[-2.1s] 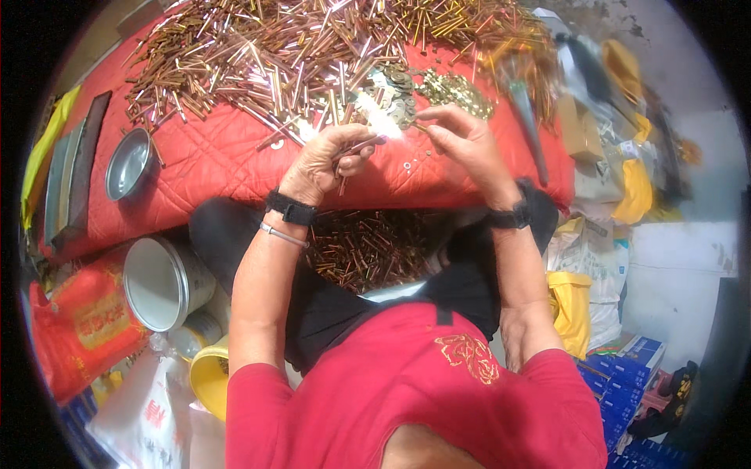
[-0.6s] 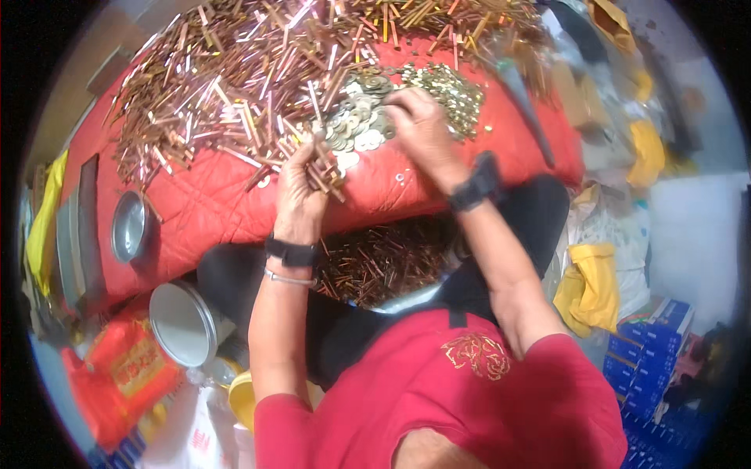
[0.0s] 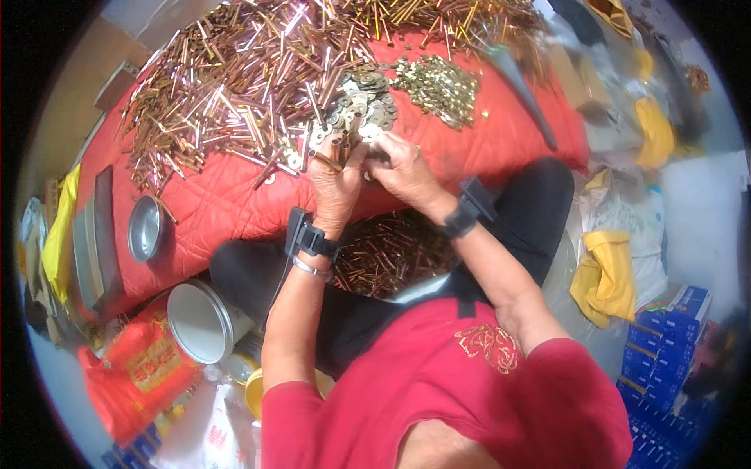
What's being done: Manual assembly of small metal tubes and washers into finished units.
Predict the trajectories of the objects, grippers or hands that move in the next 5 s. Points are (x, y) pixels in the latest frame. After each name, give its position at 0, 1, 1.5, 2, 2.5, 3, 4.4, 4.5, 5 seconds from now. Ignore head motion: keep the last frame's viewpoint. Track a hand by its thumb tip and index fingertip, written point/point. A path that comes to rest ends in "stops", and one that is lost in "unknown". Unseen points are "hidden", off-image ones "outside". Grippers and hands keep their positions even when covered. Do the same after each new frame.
bunch of copper tubes: (340, 152) (327, 168) (332, 181) (331, 165) (331, 154) (333, 159) (340, 159) stops
copper tube: (329, 162) (329, 152) (333, 169) (348, 171) (348, 172) (350, 176) (361, 177) stops
brass bolt: hidden (335, 124) (343, 148) (369, 146) (373, 141) (376, 144) (385, 152) stops
left hand: (364, 146)/(358, 142) (323, 130)/(336, 131) (332, 145)/(347, 145) (349, 151)/(365, 159) (355, 147)/(365, 153) (362, 152)/(368, 160) (369, 154)/(378, 158) (369, 156)/(376, 158) (369, 155)/(373, 168)
right hand: (370, 161)/(370, 146) (420, 102)/(421, 97) (387, 112)/(380, 109) (381, 135)/(374, 131) (385, 123)/(386, 129) (386, 129)/(386, 132) (384, 126)/(383, 102) (384, 123)/(381, 102) (389, 128)/(386, 104)

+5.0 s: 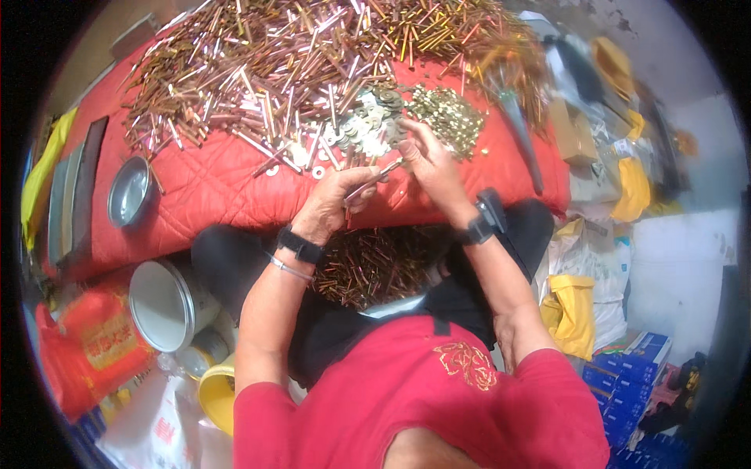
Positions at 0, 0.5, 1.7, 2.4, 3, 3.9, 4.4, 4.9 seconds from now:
bunch of copper tubes: (351, 170) (358, 184) (324, 168) (334, 177) (336, 176) (334, 175) (336, 187) (340, 188)
copper tube: (364, 186) (369, 213) hidden hidden hidden hidden hidden hidden
copper tube: hidden hidden hidden (357, 166) (367, 158) (361, 158) (339, 177) (346, 176)
brass bolt: (392, 166) (394, 185) hidden hidden hidden hidden hidden hidden
brass bolt: hidden hidden (407, 132) (412, 161) hidden hidden (351, 149) (357, 152)
left hand: (375, 168)/(376, 181) (376, 186)/(376, 192) (343, 149)/(351, 144) (339, 143)/(352, 142) (349, 148)/(353, 137) (350, 151)/(349, 151) (339, 148)/(348, 154) (351, 149)/(361, 155)
right hand: (400, 146)/(400, 123) (401, 166)/(382, 156) (418, 137)/(411, 124) (423, 166)/(418, 158) (399, 161)/(396, 158) (372, 143)/(373, 128) (409, 115)/(409, 111) (419, 118)/(414, 114)

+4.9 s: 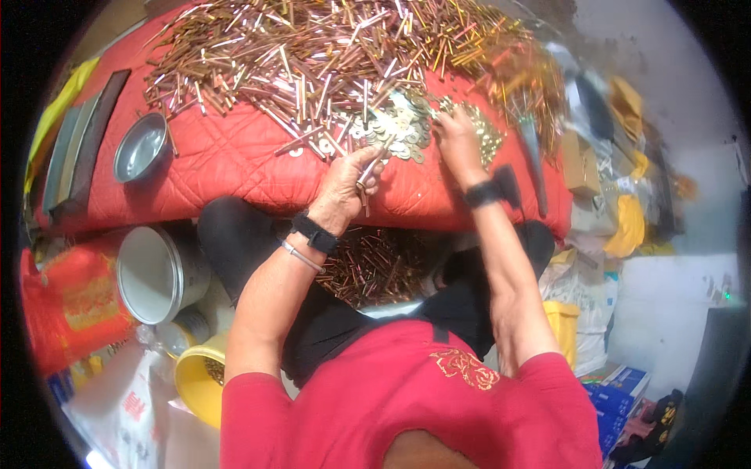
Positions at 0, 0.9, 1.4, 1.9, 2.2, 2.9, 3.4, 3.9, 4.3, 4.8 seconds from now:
bunch of copper tubes: (360, 182) (382, 167) (378, 157) (384, 159) (381, 158) (380, 158) (380, 159) (379, 163) (374, 170) (372, 183)
copper tube: (368, 171) (388, 194) (393, 189) (397, 189) (388, 192) (388, 192) (388, 192) (391, 192) (382, 192) hidden
brass bolt: (384, 149) (424, 177) (421, 172) (421, 177) (421, 176) (419, 175) (417, 178) (421, 178) (410, 175) hidden
left hand: (378, 146)/(386, 153) (409, 176)/(412, 185) (412, 172)/(407, 180) (415, 179)/(406, 184) (412, 177)/(404, 183) (412, 178)/(404, 182) (410, 178)/(405, 185) (410, 177)/(404, 185) (402, 176)/(402, 188) (390, 166)/(398, 168)
right hand: (443, 128)/(440, 123) (436, 173)/(434, 168) (436, 160)/(433, 161) (434, 163)/(434, 177) (433, 156)/(428, 148) (433, 158)/(429, 136) (431, 163)/(426, 144) (431, 159)/(426, 142) (427, 163)/(416, 148) (461, 114)/(461, 109)

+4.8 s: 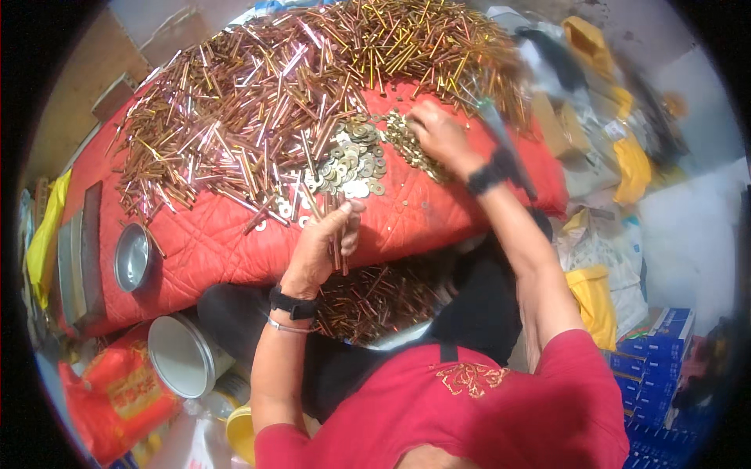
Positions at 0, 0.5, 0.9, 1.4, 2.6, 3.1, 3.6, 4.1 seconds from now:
bunch of copper tubes: (337, 234) (323, 231) (323, 230) (321, 229) (326, 234) (323, 232) (327, 232) (322, 210)
copper tube: hidden hidden (321, 207) (333, 200) (351, 205) (320, 226) (331, 232) (343, 237)
brass bolt: hidden hidden (393, 182) (380, 209) hidden (322, 193) (341, 205) (364, 204)
left hand: (348, 214)/(359, 210) (324, 201)/(328, 191) (311, 189)/(325, 191) (317, 188)/(319, 191) (336, 197)/(331, 200) (315, 197)/(327, 198) (334, 200)/(344, 203) (354, 209)/(362, 218)
right hand: (411, 126)/(409, 120) (408, 92)/(406, 88) (411, 190)/(405, 181) (386, 214)/(385, 206) (363, 188)/(359, 177) (399, 145)/(405, 142) (384, 159)/(377, 155) (375, 191)/(370, 184)

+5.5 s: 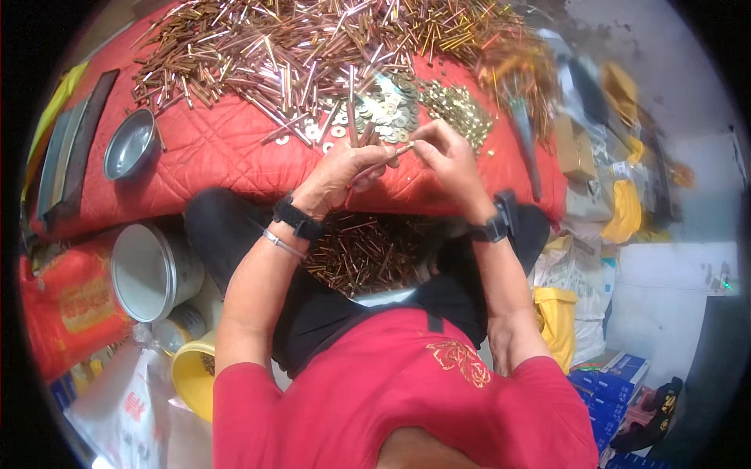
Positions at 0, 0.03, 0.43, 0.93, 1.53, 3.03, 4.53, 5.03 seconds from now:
bunch of copper tubes: (363, 138) (363, 138) (362, 138) (360, 139) (361, 154) (336, 144) (337, 150) (340, 155)
left hand: (393, 150)/(392, 163) (393, 150)/(392, 163) (391, 152)/(392, 164) (391, 150)/(391, 165) (387, 157)/(388, 172) (338, 120)/(348, 111) (344, 120)/(356, 122) (348, 116)/(353, 114)
right hand: (417, 135)/(419, 151) (417, 135)/(419, 150) (410, 142)/(414, 143) (416, 138)/(419, 151) (402, 146)/(406, 150) (462, 87)/(462, 84) (395, 150)/(388, 140) (395, 149)/(387, 138)

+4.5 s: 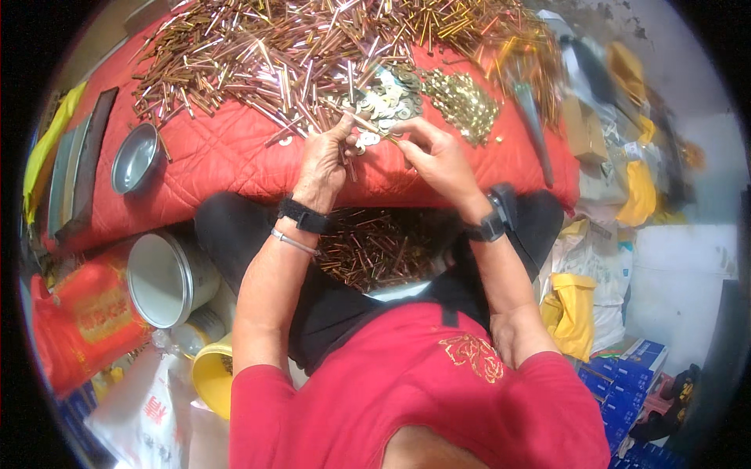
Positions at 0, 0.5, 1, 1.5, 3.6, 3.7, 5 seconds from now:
bunch of copper tubes: (343, 147) (345, 152) (351, 165) (353, 164) (365, 130) (365, 130) (368, 148)
copper tube: (365, 123) (361, 122) (368, 140) (356, 145) (381, 153) (381, 154) (384, 162)
brass bolt: (392, 138) (390, 138) (381, 126) (371, 116) (406, 136) (406, 138) (405, 149)
left hand: (347, 117)/(359, 117) (351, 113)/(355, 110) (361, 131)/(366, 132) (355, 122)/(367, 131) (393, 140)/(393, 154) (394, 141)/(394, 155) (393, 146)/(393, 162)
right hand: (400, 143)/(392, 133) (399, 143)/(391, 131) (384, 107)/(384, 97) (449, 116)/(451, 109) (419, 123)/(425, 133) (418, 125)/(424, 134) (416, 133)/(416, 142)

